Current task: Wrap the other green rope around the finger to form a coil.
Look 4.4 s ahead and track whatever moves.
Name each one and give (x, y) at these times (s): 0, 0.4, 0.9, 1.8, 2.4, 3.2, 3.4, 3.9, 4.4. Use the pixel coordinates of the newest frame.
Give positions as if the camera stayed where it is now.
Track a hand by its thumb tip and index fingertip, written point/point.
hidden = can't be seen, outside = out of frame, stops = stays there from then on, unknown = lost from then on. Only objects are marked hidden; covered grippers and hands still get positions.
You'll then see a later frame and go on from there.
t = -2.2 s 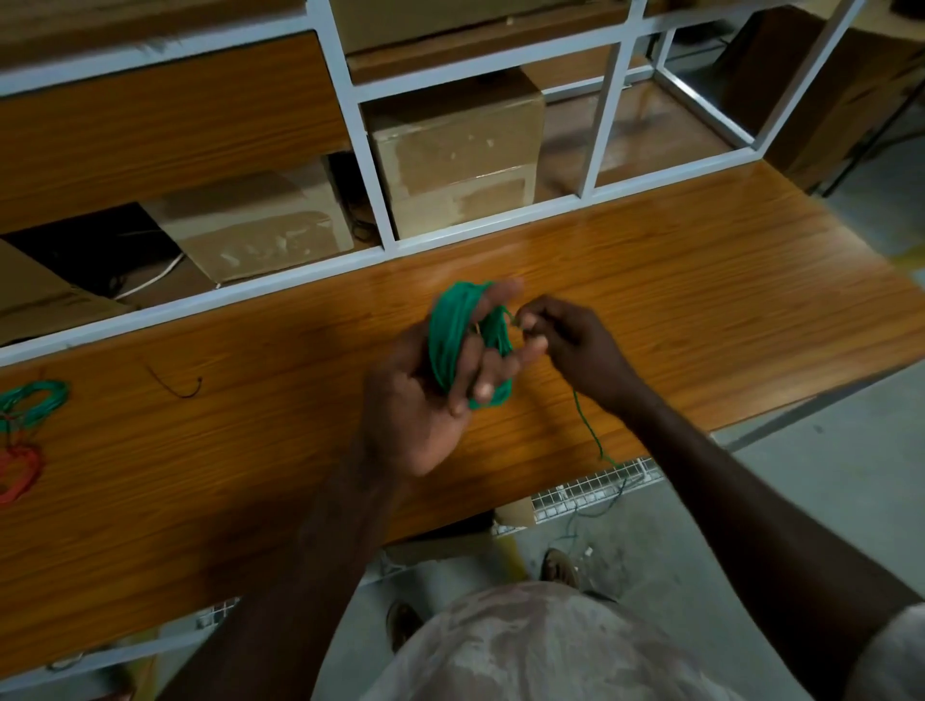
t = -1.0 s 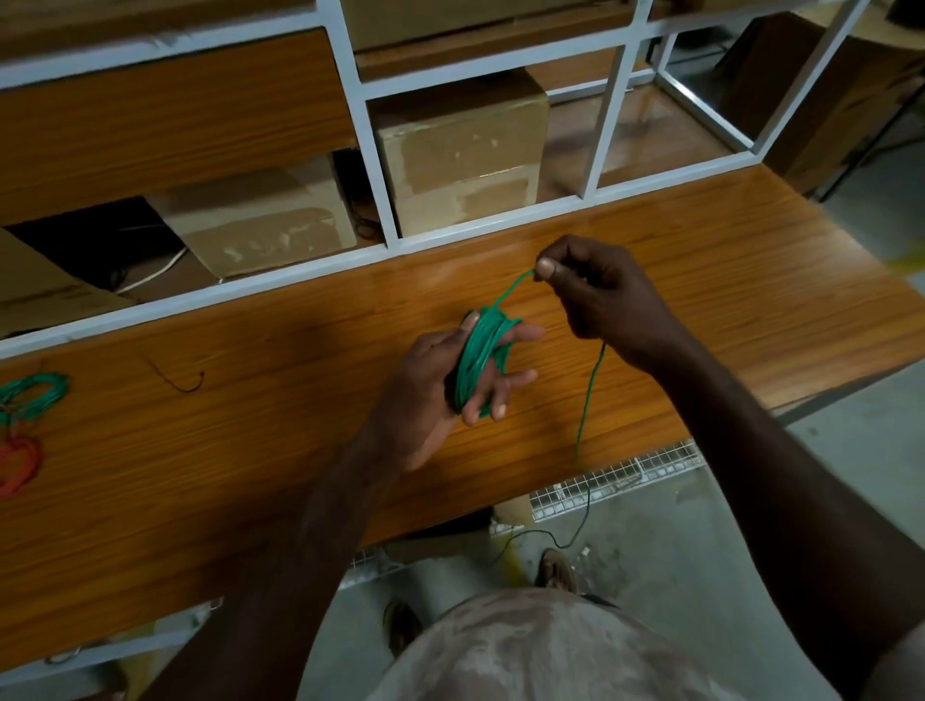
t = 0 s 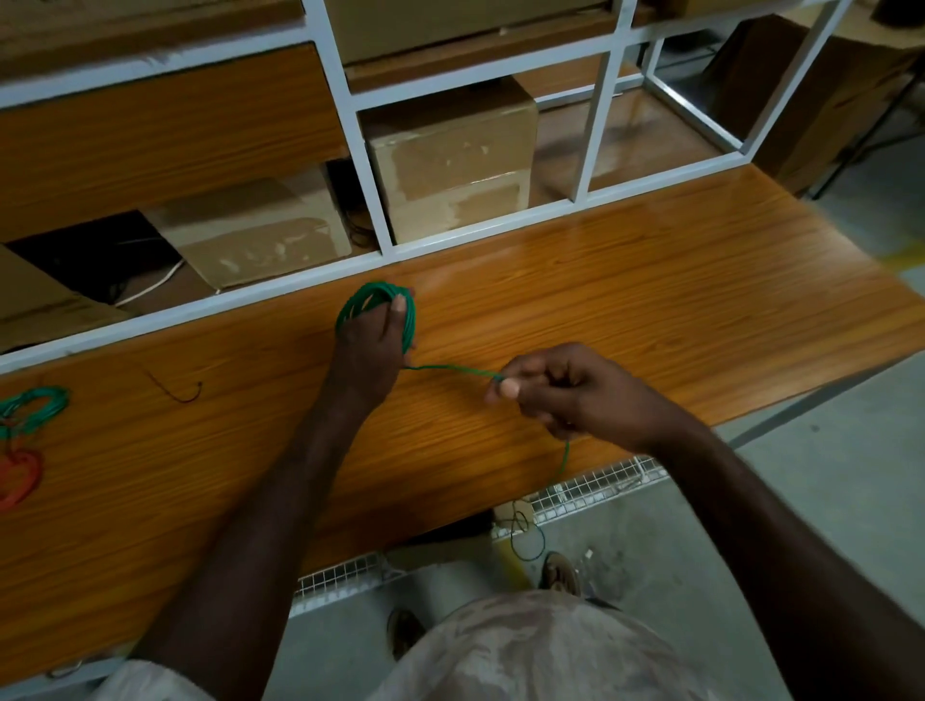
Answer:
green rope coil: (377, 314) (412, 362) (454, 349) (413, 338) (421, 319) (414, 340) (463, 384) (433, 337) (378, 275)
left hand: (397, 297)/(416, 324) (425, 349)/(440, 385) (432, 327)/(497, 316) (418, 323)/(447, 338) (392, 297)/(455, 276) (423, 327)/(442, 348) (469, 366)/(500, 385) (414, 313)/(477, 305) (353, 247)/(400, 231)
right hand: (512, 384)/(494, 399) (610, 214)/(591, 240) (532, 310)/(530, 327) (544, 284)/(528, 302) (487, 330)/(489, 339) (529, 352)/(518, 365) (544, 312)/(539, 314) (510, 355)/(501, 362) (461, 457)/(437, 422)

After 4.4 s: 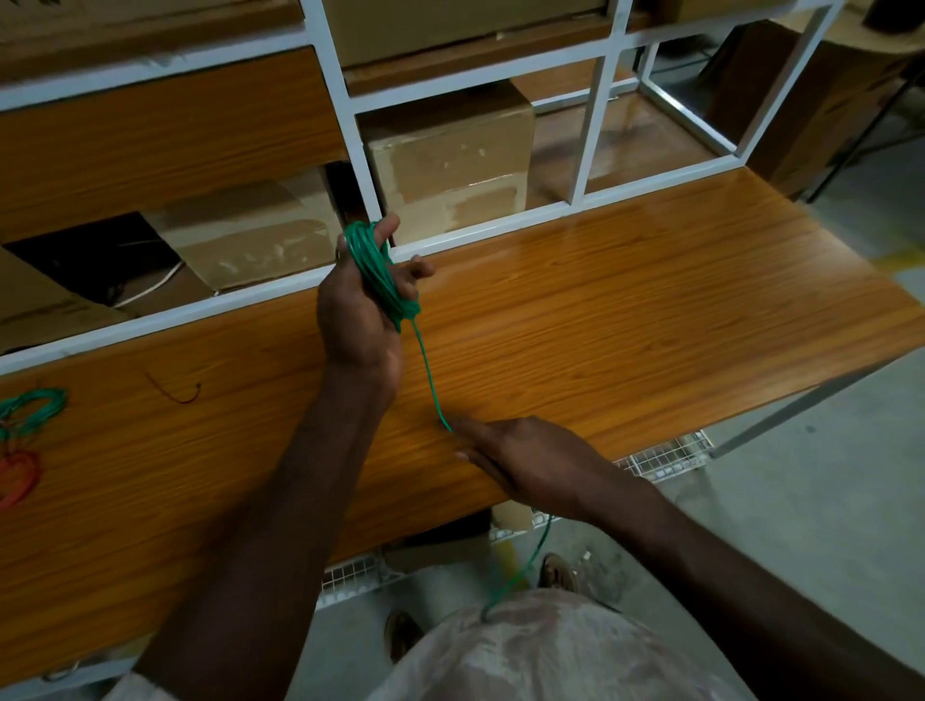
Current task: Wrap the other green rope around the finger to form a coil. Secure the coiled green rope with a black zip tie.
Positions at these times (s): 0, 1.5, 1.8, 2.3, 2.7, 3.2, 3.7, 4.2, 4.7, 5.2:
green rope coil: (377, 275) (410, 295) (406, 279) (491, 356) (492, 378) (489, 346) (493, 341) (336, 375) (153, 415) (128, 457)
left hand: (352, 248)/(398, 231) (398, 271)/(444, 253) (377, 245)/(428, 248) (483, 327)/(517, 363) (473, 311)/(515, 375) (442, 270)/(465, 322) (466, 310)/(485, 327) (284, 352)/(322, 371) (92, 401)/(132, 409) (95, 435)/(116, 444)
right hand: (459, 455)/(435, 420) (494, 383)/(471, 365) (473, 430)/(455, 422) (523, 315)/(519, 321) (518, 319)/(527, 339) (524, 323)/(507, 290) (513, 313)/(495, 286) (347, 352)/(327, 322) (152, 406)/(163, 383) (165, 369)/(164, 370)

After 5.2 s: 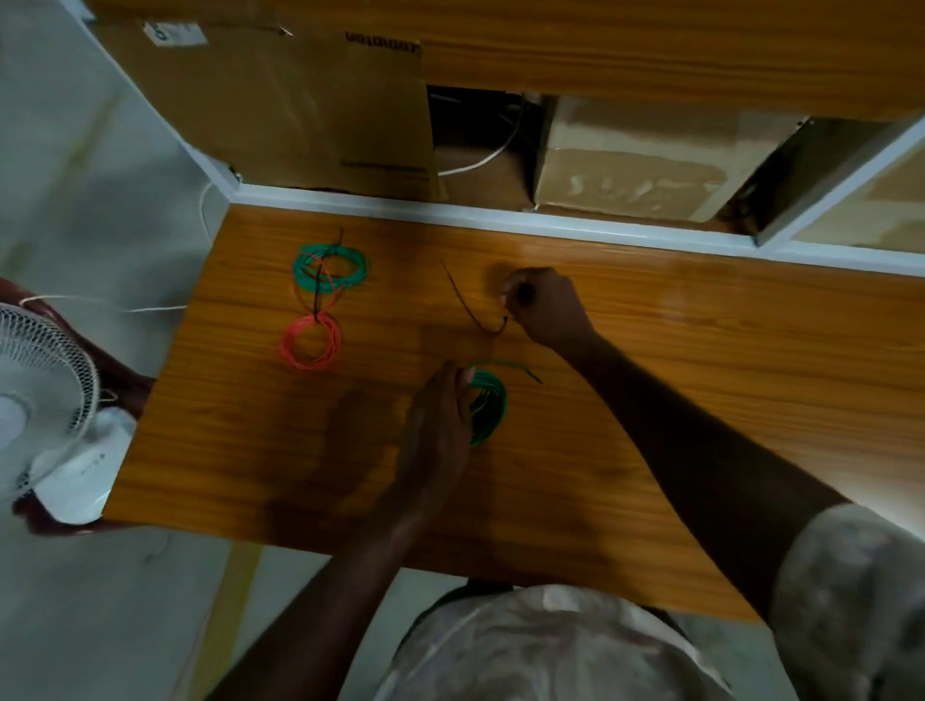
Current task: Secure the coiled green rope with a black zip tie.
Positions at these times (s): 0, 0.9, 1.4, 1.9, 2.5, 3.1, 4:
green rope coil: (484, 406) (484, 377) (580, 385) (734, 441) (815, 485) (808, 456) (847, 455)
black zip tie: (476, 318) (583, 297) (629, 382) (711, 403) (785, 479) (766, 428) (875, 415)
left hand: (465, 370)/(465, 379) (468, 328)/(466, 354) (554, 318)/(561, 344) (719, 375)/(737, 405) (809, 418)/(824, 435) (781, 385)/(780, 388) (852, 387)/(850, 401)
right hand: (509, 301)/(504, 300) (563, 338)/(553, 333) (614, 408)/(614, 391) (772, 443)/(763, 421) (858, 474)/(849, 448) (867, 443)/(863, 454) outside

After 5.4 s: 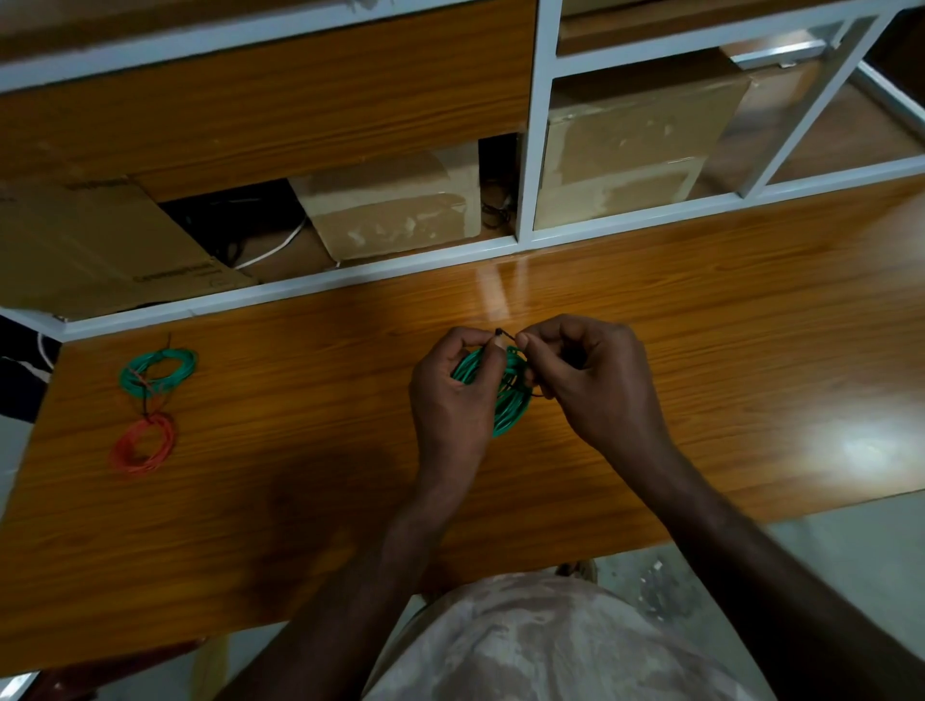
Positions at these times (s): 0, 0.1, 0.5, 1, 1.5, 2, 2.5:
green rope coil: (500, 389) (500, 388) (499, 381) (514, 400) (497, 411) (377, 440) (151, 511)
black zip tie: (517, 351) (518, 351) (521, 351) (537, 359) (518, 340) (366, 342) (150, 427)
left hand: (495, 340)/(502, 347) (495, 339)/(501, 347) (504, 342)/(507, 351) (524, 368)/(531, 366) (508, 367)/(500, 374) (367, 392)/(372, 393) (141, 468)/(150, 464)
right hand: (527, 338)/(523, 348) (527, 338)/(523, 348) (530, 331)/(523, 343) (549, 316)/(543, 326) (542, 255)/(535, 269) (379, 377)/(371, 339) (175, 482)/(177, 482)

